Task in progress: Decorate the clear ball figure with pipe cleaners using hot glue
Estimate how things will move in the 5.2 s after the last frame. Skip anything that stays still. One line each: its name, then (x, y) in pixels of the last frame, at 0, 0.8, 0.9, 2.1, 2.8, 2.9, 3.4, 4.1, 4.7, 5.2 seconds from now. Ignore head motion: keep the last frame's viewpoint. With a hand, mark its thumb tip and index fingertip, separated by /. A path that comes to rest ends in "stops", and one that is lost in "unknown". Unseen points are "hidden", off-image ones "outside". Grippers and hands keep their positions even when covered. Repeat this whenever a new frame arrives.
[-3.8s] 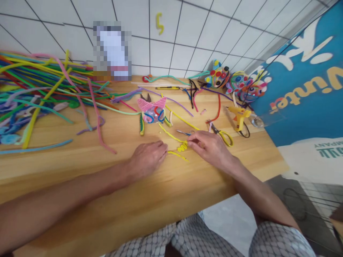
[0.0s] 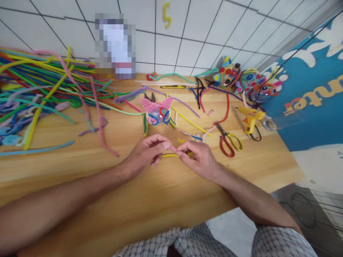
red and yellow scissors: (228, 140) (228, 140) (228, 140) (228, 140) (228, 140) (228, 140) (226, 145) (240, 153) (174, 184) (165, 170)
short pink pipe cleaner: (173, 148) (172, 152) (172, 153) (171, 147) (168, 143) (168, 142) (167, 141) (166, 138) (165, 134) (167, 139)
left hand: (174, 144)/(168, 146) (174, 145)/(167, 153) (174, 145)/(167, 153) (171, 146)/(167, 147) (169, 141)/(163, 143) (169, 141)/(163, 144) (167, 140)/(162, 142) (165, 138)/(161, 141) (164, 135)/(160, 139) (167, 138)/(165, 143)
right hand: (178, 152)/(178, 157) (174, 154)/(175, 159) (174, 155)/(175, 160) (177, 149)/(178, 155) (251, 122)/(261, 125) (251, 123)/(264, 126) (227, 141)/(233, 135) (240, 149)/(240, 140) (178, 178)/(182, 170) (165, 167)/(173, 161)

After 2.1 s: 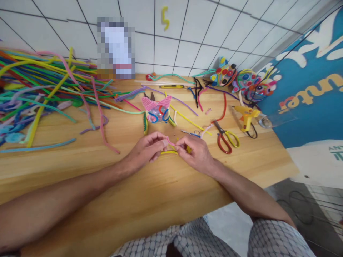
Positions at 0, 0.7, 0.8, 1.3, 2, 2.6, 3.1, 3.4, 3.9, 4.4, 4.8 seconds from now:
red and yellow scissors: (225, 138) (225, 138) (225, 138) (224, 140) (240, 146) (182, 170) (174, 160) (175, 159) (176, 158) (215, 144) (224, 140)
short pink pipe cleaner: (171, 143) (167, 140) (168, 139) (167, 138) (165, 135) (163, 132) (165, 136) (166, 137) (167, 138) (166, 139) (170, 141)
left hand: (171, 142)/(167, 144) (169, 137)/(163, 140) (169, 138)/(163, 140) (167, 136)/(162, 139) (165, 134)/(161, 138) (164, 132)/(160, 136) (167, 134)/(165, 139) (168, 136)/(167, 141) (169, 138)/(169, 142) (168, 139)/(165, 142) (172, 143)/(167, 142)
right hand: (176, 146)/(178, 151) (248, 120)/(257, 122) (248, 121)/(261, 123) (225, 139)/(230, 133) (237, 146)/(237, 137) (178, 173)/(181, 166) (165, 161)/(173, 157) (165, 160)/(173, 156) (165, 158)/(175, 159) (204, 144)/(207, 140) (225, 137)/(224, 132)

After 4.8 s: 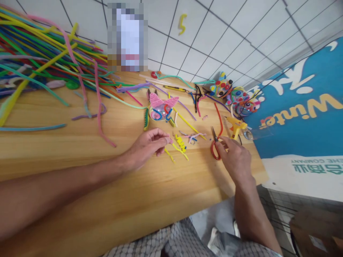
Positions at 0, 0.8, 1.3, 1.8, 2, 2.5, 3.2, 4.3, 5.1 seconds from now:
short pink pipe cleaner: (171, 140) (171, 142) (173, 143) (174, 141) (175, 142) (175, 142) (175, 142) (173, 141) (171, 108)
left hand: (174, 142)/(167, 140) (174, 146)/(168, 146) (175, 147)/(169, 147) (179, 146)/(170, 145) (182, 141)/(171, 146) (183, 144)/(169, 148) (182, 145)/(170, 147) (178, 142)/(169, 145) (161, 116)/(149, 99)
right hand: (217, 142)/(216, 138) (175, 141)/(173, 142) (175, 141)/(174, 144) (176, 137)/(175, 140) (177, 138)/(175, 141) (177, 139)/(175, 143) (177, 139)/(175, 142) (176, 138)/(175, 142) (172, 104)/(172, 106)

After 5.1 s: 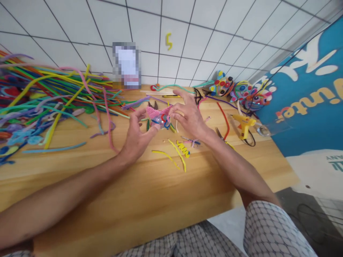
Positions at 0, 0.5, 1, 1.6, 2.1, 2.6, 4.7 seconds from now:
right hand: (168, 113)/(169, 114) (165, 113)/(164, 116) (165, 113)/(163, 116) (167, 122)/(163, 118) (170, 120)/(169, 118) (182, 121)/(182, 125) unknown

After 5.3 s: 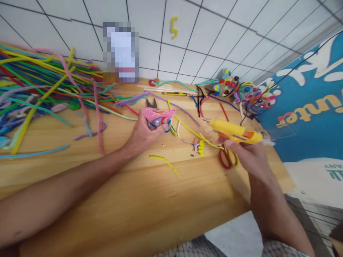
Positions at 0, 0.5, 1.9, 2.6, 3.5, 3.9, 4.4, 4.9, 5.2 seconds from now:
yellow hot glue gun: (235, 132) (194, 129) (192, 128) (192, 129) (192, 130) stops
right hand: (221, 138)/(222, 137) (190, 138)/(187, 135) (189, 136)/(187, 135) (190, 135)/(189, 135) (189, 138)/(188, 136) (189, 138)/(187, 136) (190, 139)/(189, 136) (190, 139)/(189, 138) (190, 138)/(192, 142)

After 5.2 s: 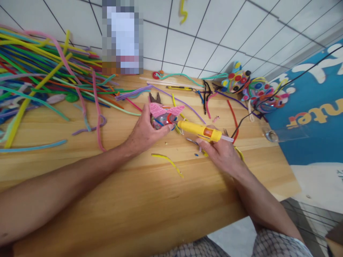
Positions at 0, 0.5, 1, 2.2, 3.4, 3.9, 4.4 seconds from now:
yellow hot glue gun: (200, 130) (199, 129) (200, 127) (243, 127) stops
right hand: (196, 137)/(198, 141) (195, 136)/(193, 135) (195, 135)/(193, 132) (251, 130)/(260, 128) (171, 123)/(176, 127) (172, 123)/(176, 127) (179, 119)/(182, 122)

